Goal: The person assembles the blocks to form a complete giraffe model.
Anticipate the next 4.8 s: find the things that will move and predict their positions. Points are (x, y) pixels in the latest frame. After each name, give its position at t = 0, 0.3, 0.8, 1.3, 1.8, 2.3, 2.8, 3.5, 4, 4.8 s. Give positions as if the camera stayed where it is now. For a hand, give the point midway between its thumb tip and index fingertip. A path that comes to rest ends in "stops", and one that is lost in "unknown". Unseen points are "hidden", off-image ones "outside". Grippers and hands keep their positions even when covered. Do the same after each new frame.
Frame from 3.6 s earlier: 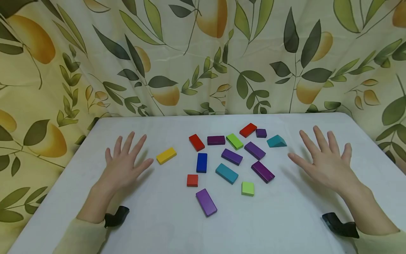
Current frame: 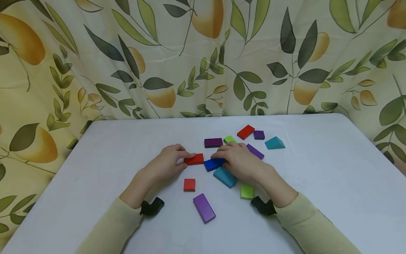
red rectangular block: (193, 159) (193, 163) (199, 169) (199, 170) (200, 170) (200, 172) stops
blue rectangular block: (214, 164) (217, 157) (208, 154) (201, 160) (201, 161) stops
left hand: (198, 162) (198, 165) (202, 170) (203, 170) (204, 170) stops
right hand: (224, 162) (227, 156) (219, 153) (215, 156) (230, 176) (234, 176) (233, 174) (237, 164) (240, 161) (230, 169)

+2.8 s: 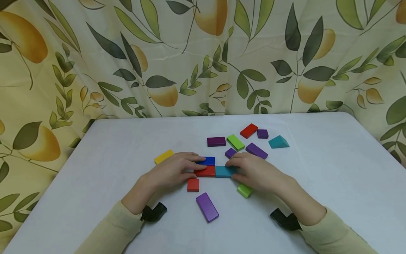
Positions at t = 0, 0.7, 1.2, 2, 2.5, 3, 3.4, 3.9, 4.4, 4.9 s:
violet rectangular block: (232, 154) (235, 156) (232, 157) (226, 161) stops
right hand: (236, 173) (240, 164) (243, 160) (234, 168) (233, 167) (233, 168) (237, 159) (246, 158) (254, 164) (267, 177)

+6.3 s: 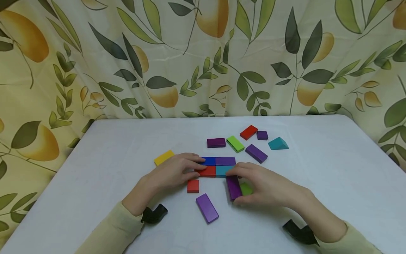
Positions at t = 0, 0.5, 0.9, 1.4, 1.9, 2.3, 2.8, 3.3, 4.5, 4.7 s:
right hand: (235, 190) (238, 190) (240, 191) (243, 191) (241, 188) (239, 178) stops

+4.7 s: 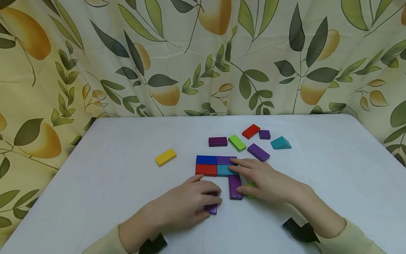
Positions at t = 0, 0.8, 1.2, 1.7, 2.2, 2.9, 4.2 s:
light purple rectangular block: (211, 203) (202, 190) (201, 188) stops
red square block: hidden hidden hidden hidden hidden (188, 183) (188, 208)
left hand: (223, 210) (211, 198) (210, 194) (210, 194) (211, 194) (198, 185) (195, 209)

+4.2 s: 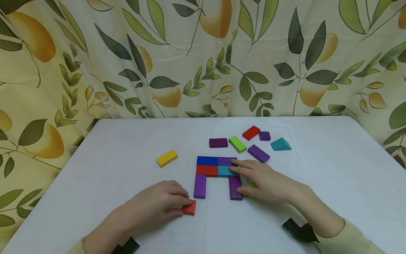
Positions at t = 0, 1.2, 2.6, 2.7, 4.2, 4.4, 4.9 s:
red square block: (189, 207) (199, 204) stops
lime green square block: (252, 188) (252, 188) (251, 190) (252, 190) (254, 189) (248, 192) (238, 203)
left hand: (196, 209) (206, 206) (216, 182) (217, 183) unknown

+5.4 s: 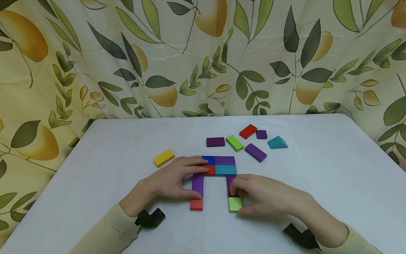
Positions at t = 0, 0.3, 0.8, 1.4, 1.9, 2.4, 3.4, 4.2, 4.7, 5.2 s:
lime green rectangular block: (235, 143) (235, 143) (235, 143) (235, 143) (235, 143) (235, 143) (240, 147) (246, 156) (244, 161) (244, 162)
right hand: (240, 205) (240, 207) (241, 205) (248, 164) (250, 149) (247, 147) (247, 148) (252, 158) (249, 164) (248, 164)

